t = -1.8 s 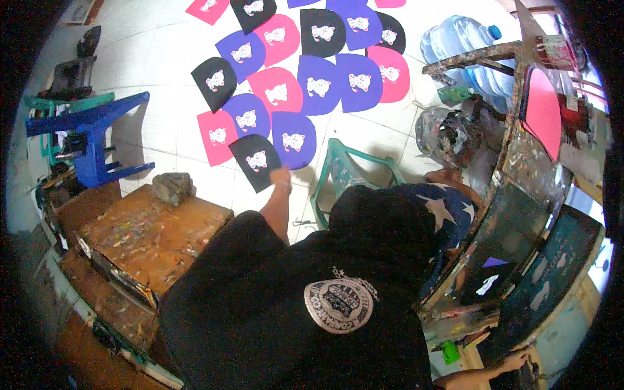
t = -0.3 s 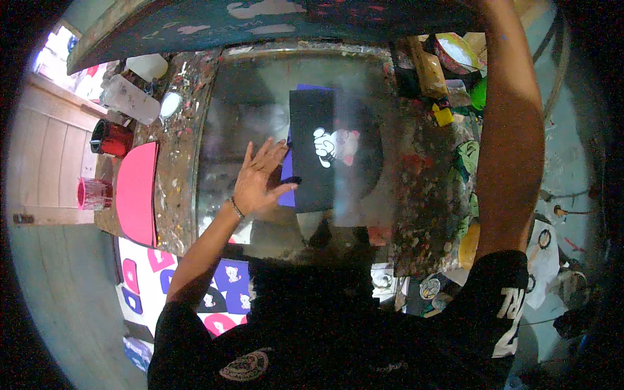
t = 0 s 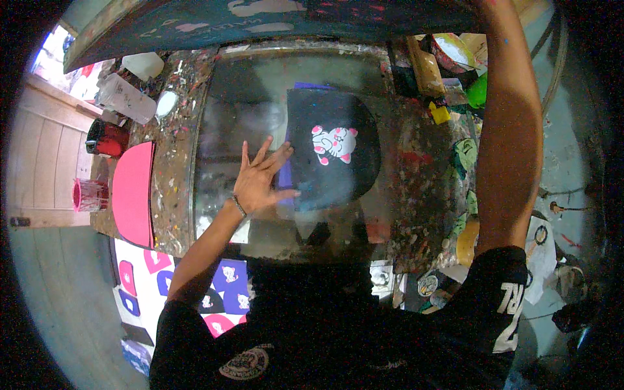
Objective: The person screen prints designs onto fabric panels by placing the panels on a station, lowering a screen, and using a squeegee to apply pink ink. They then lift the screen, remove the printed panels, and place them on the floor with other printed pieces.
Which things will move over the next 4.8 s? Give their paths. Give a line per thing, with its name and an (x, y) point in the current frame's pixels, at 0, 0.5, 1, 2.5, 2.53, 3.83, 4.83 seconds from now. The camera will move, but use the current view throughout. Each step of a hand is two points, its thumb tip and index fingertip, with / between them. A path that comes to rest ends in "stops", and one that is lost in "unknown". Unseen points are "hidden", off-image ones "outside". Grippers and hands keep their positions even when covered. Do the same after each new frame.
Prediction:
wooden screen printing frame: (283, 16) (279, 17) (274, 19) (276, 23) (275, 23) (271, 124) (278, 120)
left hand: (296, 193)/(289, 149) (294, 193)/(286, 150) (295, 194)/(288, 151) (295, 195)/(289, 151) (295, 195)/(288, 151) (289, 212)/(278, 190) (291, 214)/(277, 192)
right hand: outside outside outside outside outside (345, 173)/(335, 150) (342, 189)/(333, 173)

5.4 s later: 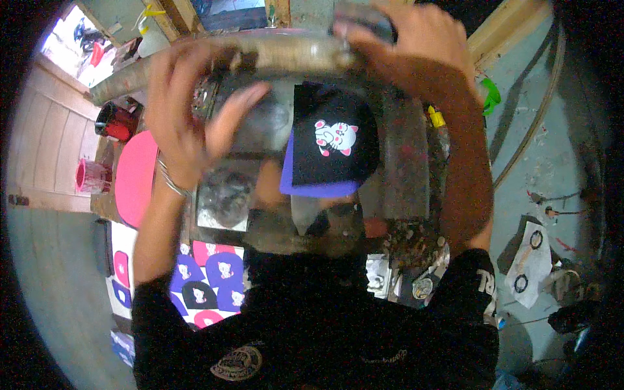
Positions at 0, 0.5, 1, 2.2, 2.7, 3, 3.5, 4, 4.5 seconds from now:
wooden screen printing frame: (283, 57) (324, 29) outside outside (265, 5) (287, 6) (284, 17) (286, 19) (279, 21)
black fabric panel with cat print: (335, 136) (261, 190) (207, 264) (167, 255) stops
purple fabric panel with cat print: (317, 188) (317, 188) (317, 188) (317, 188) (317, 188) (332, 141) stops
left hand: (267, 111)/(247, 71) (224, 235)/(205, 221) (205, 297)/(210, 292) (244, 251)/(244, 257) (254, 194)/(253, 182) (290, 179)/(291, 146) (297, 185)/(294, 145) stops
right hand: (346, 43)/(366, 18) outside outside outside outside outside outside outside outside

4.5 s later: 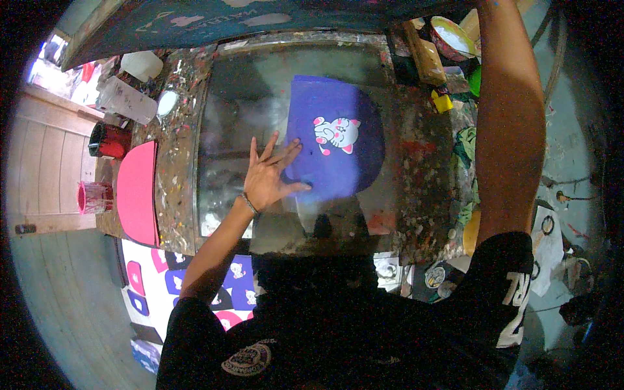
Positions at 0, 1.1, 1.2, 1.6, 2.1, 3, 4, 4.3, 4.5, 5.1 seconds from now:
wooden screen printing frame: (263, 14) (263, 11) (261, 12) (264, 15) (262, 16) (278, 113) (278, 115) (280, 110) (275, 105) (293, 20)
small squeegee: hidden hidden hidden hidden hidden (335, 143) (333, 129) (338, 174) (340, 158) hidden
purple fabric panel with cat print: (335, 136) (334, 136) (334, 136) (335, 136) (328, 134) (328, 134) (328, 134) (328, 134) (328, 134) (294, 177)
clear plastic film with pink marks: (343, 145) (343, 145) (343, 145) (343, 145) (363, 145) (443, 158) stops
left hand: (306, 188)/(299, 146) (302, 187)/(293, 145) (302, 188)/(292, 145) (302, 188)/(292, 143) (351, 165)/(348, 133) (302, 203)/(279, 181) (296, 206)/(282, 185) (296, 202)/(279, 182) (285, 187)/(261, 161) (262, 235)/(257, 211)
right hand: outside outside outside outside outside (351, 147)/(339, 127) (344, 134)/(338, 123) (350, 187)/(341, 167) (340, 177)/(347, 144) outside

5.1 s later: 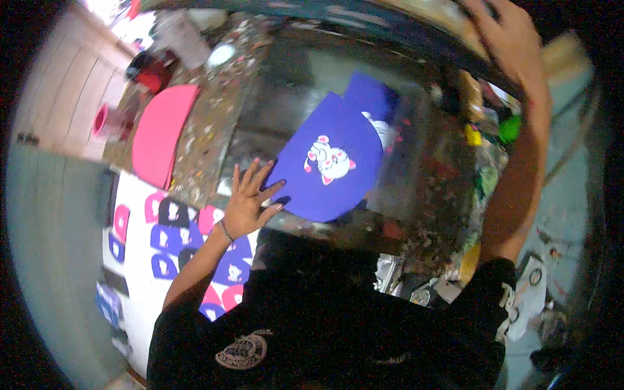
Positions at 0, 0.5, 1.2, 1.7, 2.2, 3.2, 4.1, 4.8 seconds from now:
wooden screen printing frame: (390, 19) (374, 3) outside outside outside (386, 7) (367, 6) (364, 7)
purple fabric panel with cat print: (328, 160) (276, 198) (192, 265) (166, 252) (162, 243) hidden hidden hidden
purple fabric panel with cat print: (372, 102) (372, 102) (372, 102) (372, 102) (372, 102) (374, 134) stops
left hand: (281, 207)/(282, 183) (246, 227)/(249, 224) (219, 270)/(220, 272) (214, 255)/(210, 256) (228, 248)/(229, 248) (329, 178)/(334, 139) (331, 180)/(335, 142) (330, 176)/(336, 135)
right hand: outside (509, 20)/(500, 1) (512, 18)/(510, 12) (518, 27)/(515, 27) (536, 43)/(530, 34) outside outside outside

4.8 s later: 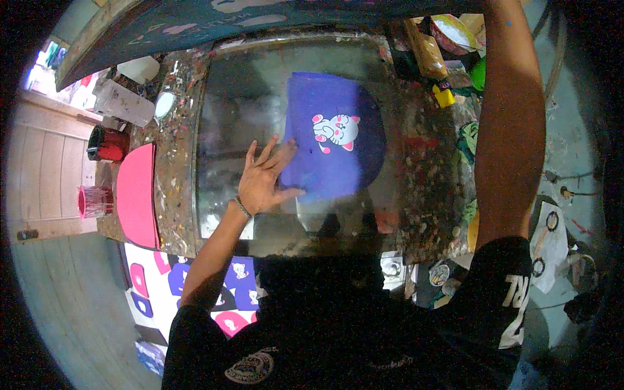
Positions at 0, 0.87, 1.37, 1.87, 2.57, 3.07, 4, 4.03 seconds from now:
wooden screen printing frame: (253, 15) (258, 14) (259, 14) (266, 1) (274, 112) (273, 108) (272, 101) (259, 104)
small squeegee: hidden hidden hidden hidden (336, 136) (332, 93) (337, 159) (329, 151)
purple fabric panel with cat print: (335, 134) (334, 134) (335, 134) (310, 200) stops
clear plastic film with pink marks: (342, 144) (342, 144) (342, 144) (421, 137) (443, 136) (443, 136) hidden hidden
left hand: (302, 192)/(295, 148) (301, 195)/(294, 149) (302, 194)/(293, 146) (403, 143)/(404, 75) (279, 202)/(274, 181) (285, 204)/(276, 184) (267, 196)/(250, 165) (260, 191)/(242, 158)
right hand: outside outside outside outside (351, 143)/(335, 120) (344, 91)/(330, 79) (333, 180)/(338, 142) (328, 172)/(337, 129)

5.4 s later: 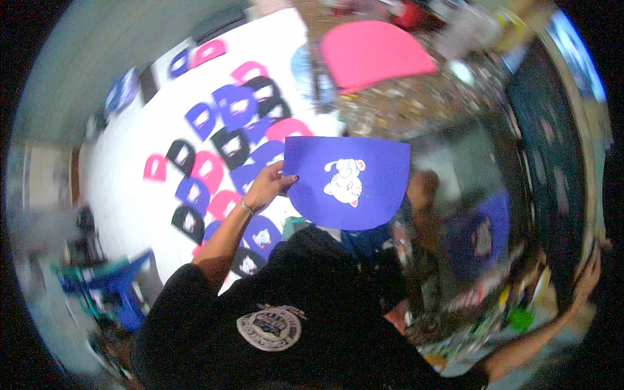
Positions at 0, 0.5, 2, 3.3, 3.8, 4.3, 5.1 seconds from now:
wooden screen printing frame: (556, 166) (553, 157) (556, 157) (555, 174) hidden hidden (506, 196)
purple fabric panel with cat print: (346, 181) (230, 160) hidden hidden hidden hidden hidden
purple fabric panel with cat print: (480, 237) (480, 237) (480, 237) (481, 234) hidden hidden (464, 253)
left hand: (293, 176)/(296, 170) (232, 186)/(232, 192) (413, 188)/(429, 178) (429, 220)/(457, 201) unknown
right hand: (594, 255)/(597, 244) (598, 238)/(595, 236) (598, 220)/(601, 215) (606, 207)/(605, 197) unknown

